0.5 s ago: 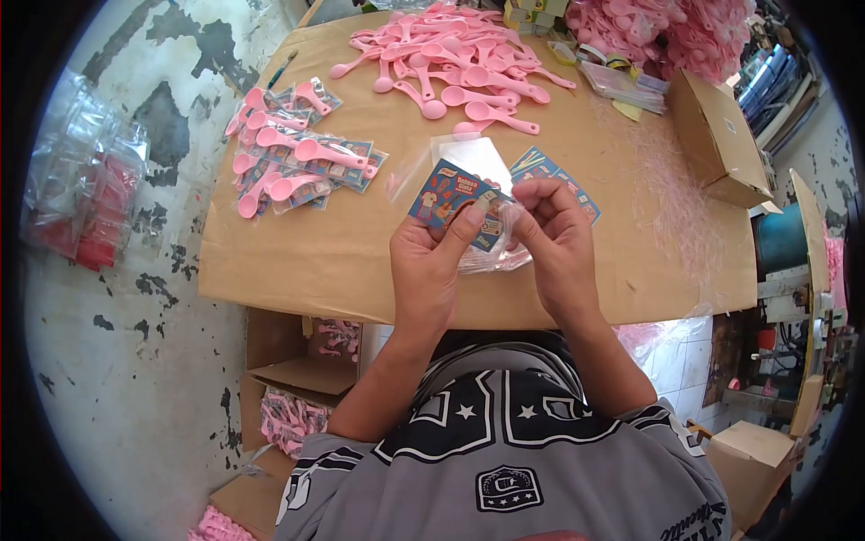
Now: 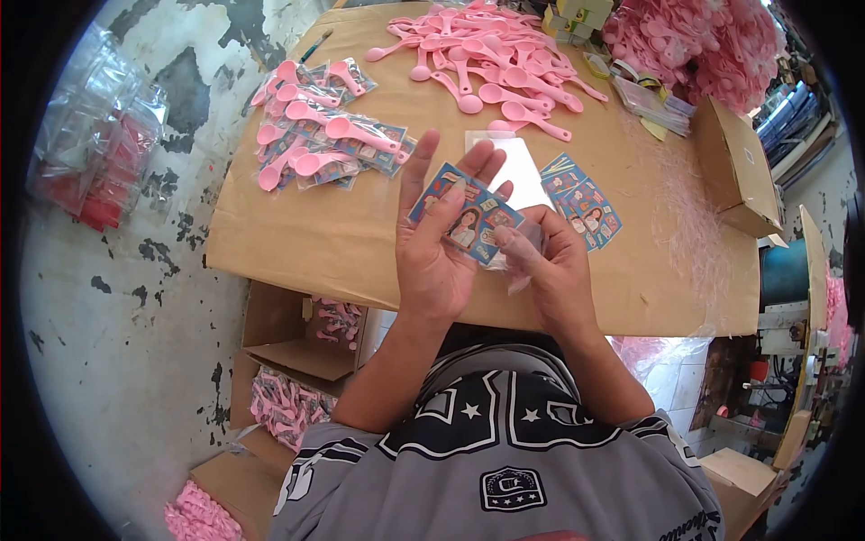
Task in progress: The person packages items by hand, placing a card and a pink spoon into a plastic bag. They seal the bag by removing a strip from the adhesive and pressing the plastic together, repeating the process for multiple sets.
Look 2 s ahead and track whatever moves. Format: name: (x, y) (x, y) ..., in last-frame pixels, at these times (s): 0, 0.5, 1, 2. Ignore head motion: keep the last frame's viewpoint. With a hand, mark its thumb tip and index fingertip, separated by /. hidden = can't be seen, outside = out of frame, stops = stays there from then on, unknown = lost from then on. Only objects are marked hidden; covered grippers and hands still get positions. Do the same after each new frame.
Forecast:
blue printed card: (468, 214) (457, 195) (396, 192) (459, 192)
clear plastic bag: (489, 229) (466, 203) (408, 199) (472, 204)
pink plastic spoon: (532, 119) (532, 119) (529, 116) (474, 197)
left hand: (455, 186)/(438, 134) (445, 165)/(461, 148) (365, 162)/(391, 147) (424, 158)/(457, 139)
right hand: (504, 230)/(510, 228) (515, 230)/(517, 213) (560, 131)/(561, 119) (515, 233)/(522, 210)

